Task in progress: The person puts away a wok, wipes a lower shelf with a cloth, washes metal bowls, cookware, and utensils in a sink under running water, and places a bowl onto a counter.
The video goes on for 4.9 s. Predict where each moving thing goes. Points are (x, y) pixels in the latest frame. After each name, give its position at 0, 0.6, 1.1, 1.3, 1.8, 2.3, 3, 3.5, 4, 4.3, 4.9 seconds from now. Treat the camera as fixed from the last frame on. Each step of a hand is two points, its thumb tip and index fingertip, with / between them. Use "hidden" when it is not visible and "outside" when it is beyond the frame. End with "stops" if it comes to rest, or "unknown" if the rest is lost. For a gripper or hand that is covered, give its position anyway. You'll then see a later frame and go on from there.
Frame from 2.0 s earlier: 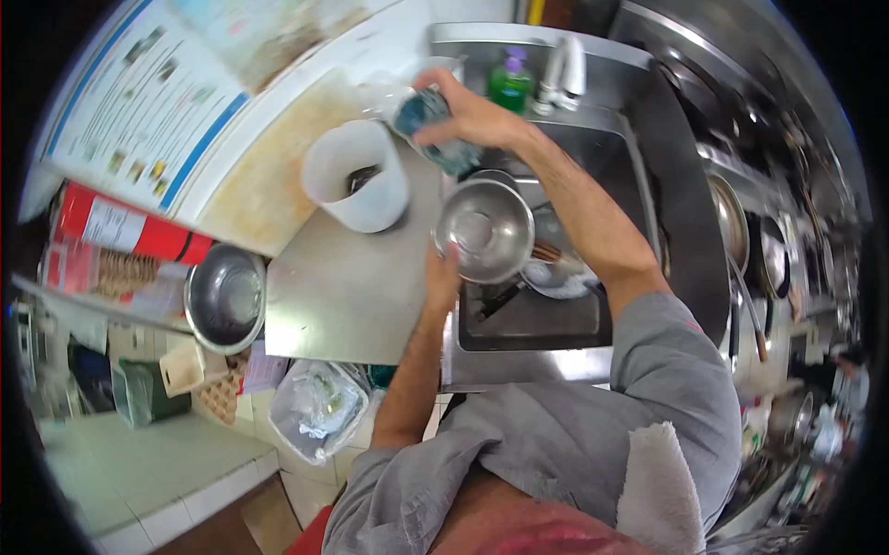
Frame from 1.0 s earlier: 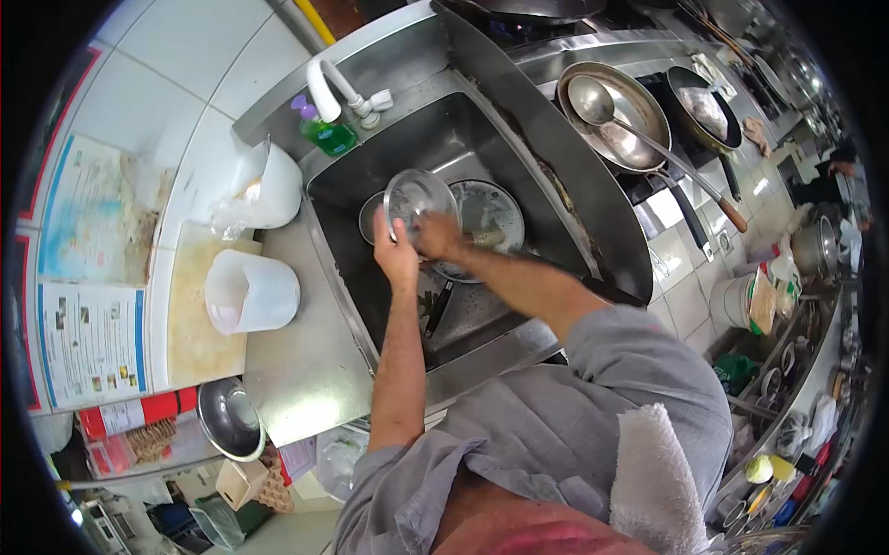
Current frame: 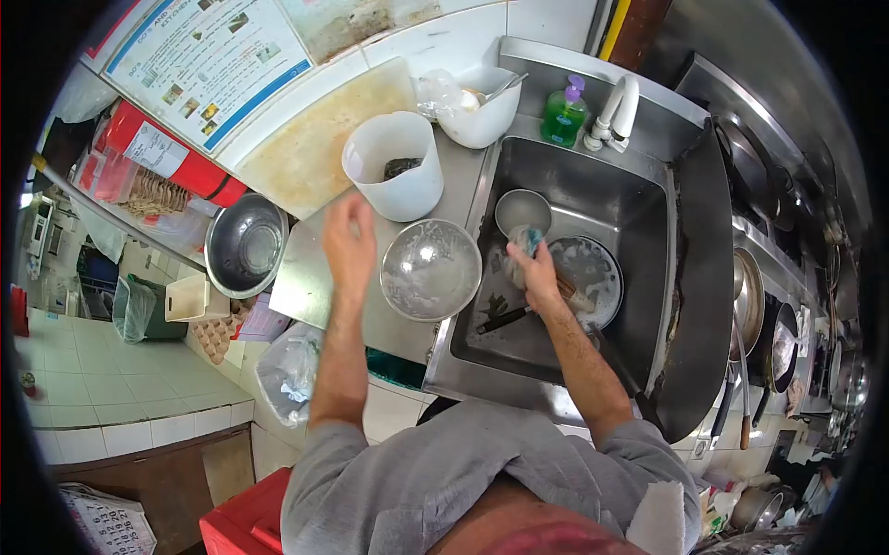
steel mixing bowl: (431, 269) (431, 269) (431, 269) (431, 269) (431, 269) (439, 264) (630, 291) (602, 246) (581, 302) (637, 257) (605, 265)
blue-green scouring cloth: (525, 250) (624, 323) (602, 320) (605, 310) (547, 266) (580, 308) (597, 251) (629, 267) (663, 286) (684, 299) (615, 274)
dark steel wool scourer: (400, 168) (401, 172) (402, 175) (423, 172) (505, 163) (573, 290) hidden hidden hidden hidden (629, 315)
left hand: (377, 208)/(368, 198) (421, 182)/(416, 178) (406, 199)/(400, 195) (395, 206)/(389, 201) (469, 181)/(476, 165) (410, 264)/(405, 259) (600, 260)/(594, 247) (563, 221)/(561, 210) (562, 253)/(552, 248) (615, 240)/(601, 241) (578, 255)/(578, 240)
right hand: (513, 245)/(522, 231) (645, 311)/(623, 298) (627, 312)/(600, 297) (625, 309)/(605, 297) (589, 248)/(552, 240) (579, 307)/(585, 277) (588, 258)/(596, 245) (551, 256)/(554, 246) (607, 278)/(607, 261) (658, 294)/(673, 289) (647, 299)/(639, 290)

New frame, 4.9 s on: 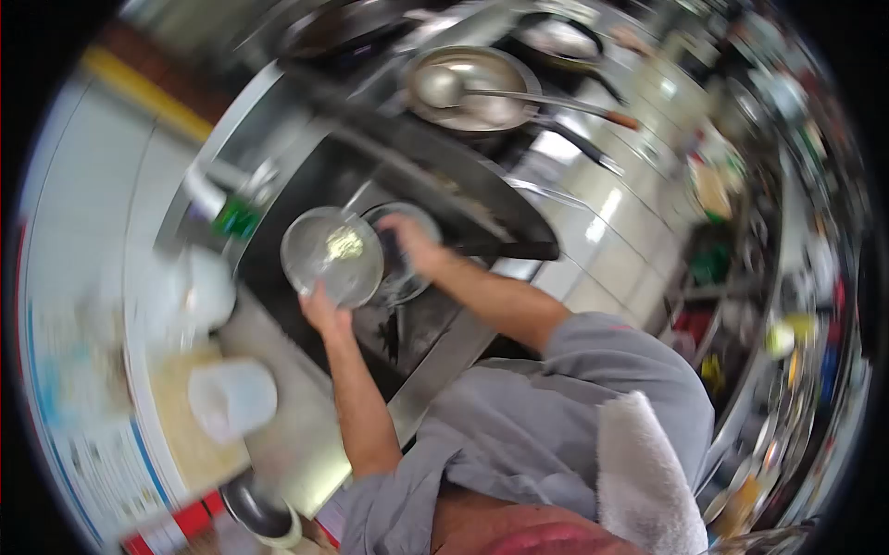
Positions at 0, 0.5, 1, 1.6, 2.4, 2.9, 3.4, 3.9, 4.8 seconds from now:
steel mixing bowl: (333, 257) (302, 271) (317, 269) (344, 271) (406, 272) stops
steel mixing bowl: (307, 277) (307, 277) (307, 277) (307, 277) (320, 273) (290, 267) (329, 248) (310, 253) (335, 262)
blue-green scouring cloth: (338, 255) (315, 296) (339, 226) (388, 307) (450, 273) (442, 273) hidden hidden (329, 223)
dark steel wool scourer: (390, 247) (305, 293) (341, 289) (378, 285) (444, 245) (434, 242) hidden hidden hidden
left hand: (321, 277)/(313, 268) (279, 292)/(277, 279) (301, 280)/(286, 266) (328, 292)/(313, 282) (327, 284)/(328, 285) (278, 269)/(275, 262) (312, 273)/(305, 266) (285, 266)/(279, 260) (339, 244)/(348, 230)
right hand: (379, 224)/(372, 226) (315, 284)/(317, 279) (336, 246)/(333, 230) (375, 291)/(378, 281) (438, 255)/(444, 239) (428, 253)/(433, 230) (322, 280)/(310, 269) (332, 272)/(324, 262) (324, 221)/(330, 183)

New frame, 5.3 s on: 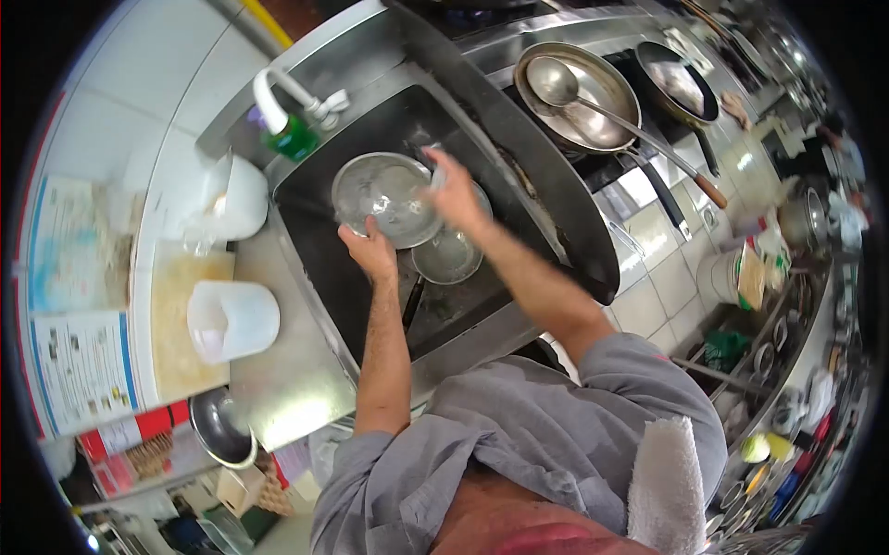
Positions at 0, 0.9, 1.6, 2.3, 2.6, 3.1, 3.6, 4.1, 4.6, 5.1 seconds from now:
steel mixing bowl: (447, 253) (449, 249) (409, 274) (386, 284) stops
steel mixing bowl: (386, 201) (451, 253) (409, 270) (383, 284) stops
blue-green scouring cloth: (439, 180) (499, 250) (493, 220) (444, 189) (365, 177) (372, 223) (374, 232) (350, 166) (287, 221) (217, 326)
long steel ladle with dark handle: hidden hidden (496, 232) (390, 267) (362, 274) (378, 276) (380, 274) (380, 289) (345, 316) (346, 298)
left hand: (365, 218)/(347, 220) (412, 243)/(397, 245) (382, 258)/(371, 250) (402, 320)/(395, 318) (369, 349)/(357, 344) (407, 329)/(401, 329) (399, 296)/(397, 309) (402, 345)/(393, 351) (376, 331)/(370, 341) (371, 326)/(368, 334)
right hand: (413, 196)/(423, 155) (494, 253)/(496, 238) (496, 226)/(495, 210) (426, 187)/(440, 146) (375, 182)/(340, 190) (370, 212)/(383, 201) (369, 220)/(374, 211) (330, 167)/(339, 170) (264, 238)/(267, 230) (243, 188)/(256, 165)

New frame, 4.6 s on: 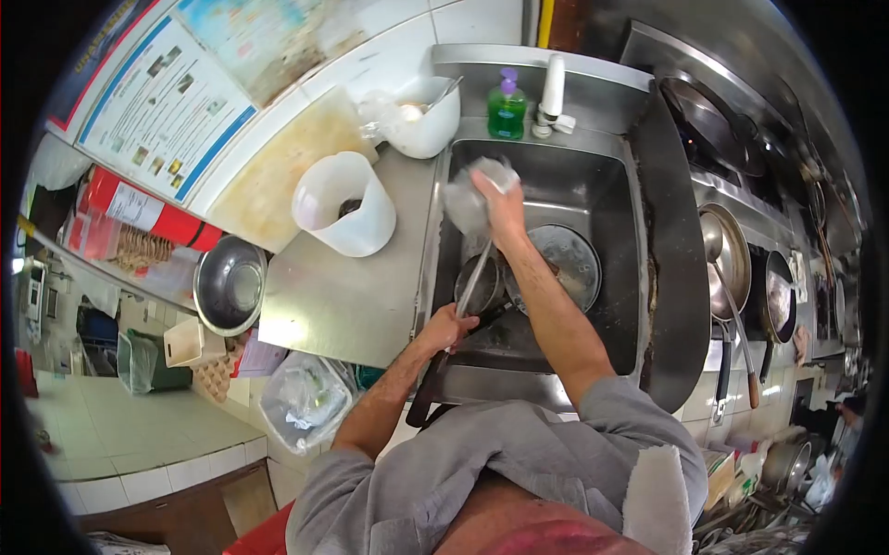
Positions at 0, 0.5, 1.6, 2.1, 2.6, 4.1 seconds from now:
blue-green scouring cloth: (489, 178) (344, 201) stops
long steel ladle with dark handle: (468, 289) (484, 277) (533, 244) (499, 270) (536, 200) (551, 230)
left hand: (478, 320)/(465, 324) (487, 314)/(476, 317) (533, 277)/(525, 282) (512, 297)/(514, 289) (531, 241)/(528, 236) (572, 168)/(574, 162)
right hand: (474, 175)/(476, 170) (471, 119)/(490, 113) (553, 127)/(569, 118) (537, 226)/(534, 220) (557, 136)/(548, 142) (547, 241)/(550, 248)

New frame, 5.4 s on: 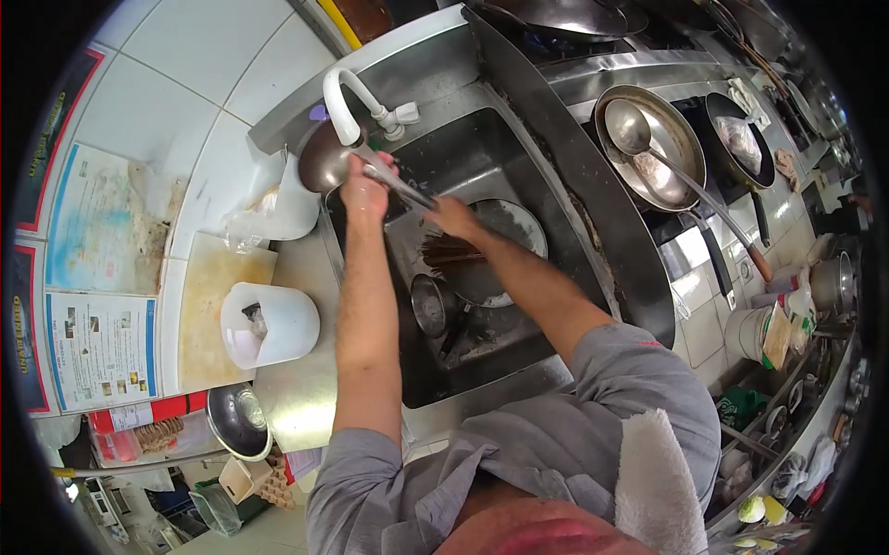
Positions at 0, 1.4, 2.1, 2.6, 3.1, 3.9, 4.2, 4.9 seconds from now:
steel mixing bowl: (433, 305) (427, 313) (437, 199) (435, 204) (456, 200) (458, 222) (444, 215) (451, 188)
steel mixing bowl: (429, 305) (424, 315) (436, 194) (431, 200) (428, 174) (415, 200) (404, 207) (441, 181)
long steel ladle with dark handle: (403, 187) (693, 236) (677, 214) stops
left hand: (347, 157)/(369, 156) (422, 295)/(422, 284) (395, 187)/(383, 173) (394, 178)/(386, 167) (389, 176)/(388, 173) (389, 170)/(384, 157) (376, 179)/(371, 181) (403, 186)/(403, 185)
right hand: (426, 220)/(430, 209) (694, 315)/(701, 305) (538, 261)/(540, 240) (481, 192)/(435, 193) (486, 180)/(453, 188) (472, 217)/(481, 209) (452, 212)/(453, 191) (483, 169)/(463, 174)

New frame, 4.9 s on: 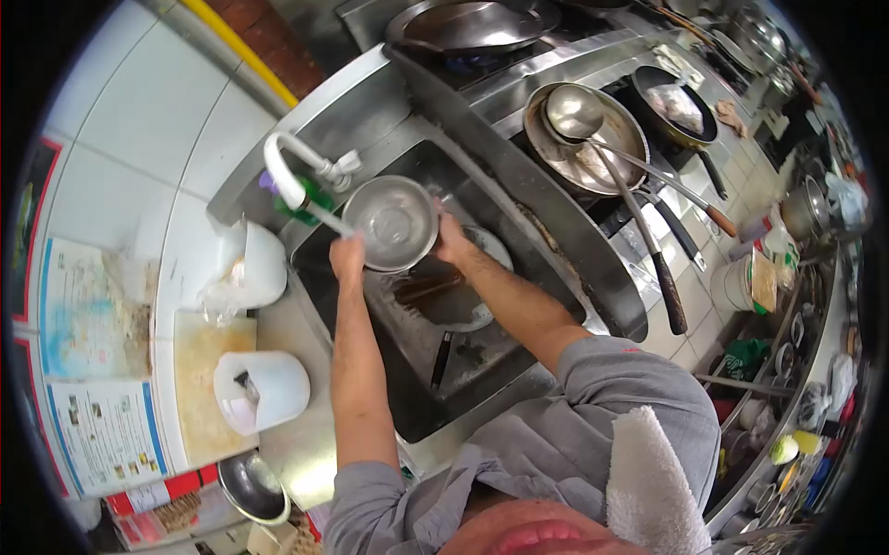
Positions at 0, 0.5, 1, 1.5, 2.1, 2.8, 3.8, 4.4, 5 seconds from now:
steel mixing bowl: (401, 226) (378, 277) (383, 243) (398, 250) (401, 223) (404, 278) (407, 363) (480, 408) (755, 388)
steel mixing bowl: (390, 222) (368, 278) (357, 251) (374, 261) (397, 222) (396, 282) (372, 348) (474, 386) (758, 384)
white tap handle: (347, 162) (347, 162) (347, 162) (347, 162) (347, 162) (347, 162) (350, 161) (453, 261) hidden
left hand: (358, 234)/(358, 233) (346, 252)/(343, 248) (372, 269)/(377, 262) (387, 265)/(393, 255) (362, 234)/(367, 234) (377, 243)/(370, 244) (369, 381)/(365, 363) (429, 407)/(429, 386) (734, 397)/(742, 367)
right hand: (430, 201)/(412, 210) (329, 235)/(327, 233) (378, 225)/(375, 225) (347, 215)/(350, 215) (431, 186)/(427, 185) (333, 220)/(326, 220) (353, 169)/(363, 166) (557, 384)/(556, 369) (758, 417)/(766, 378)

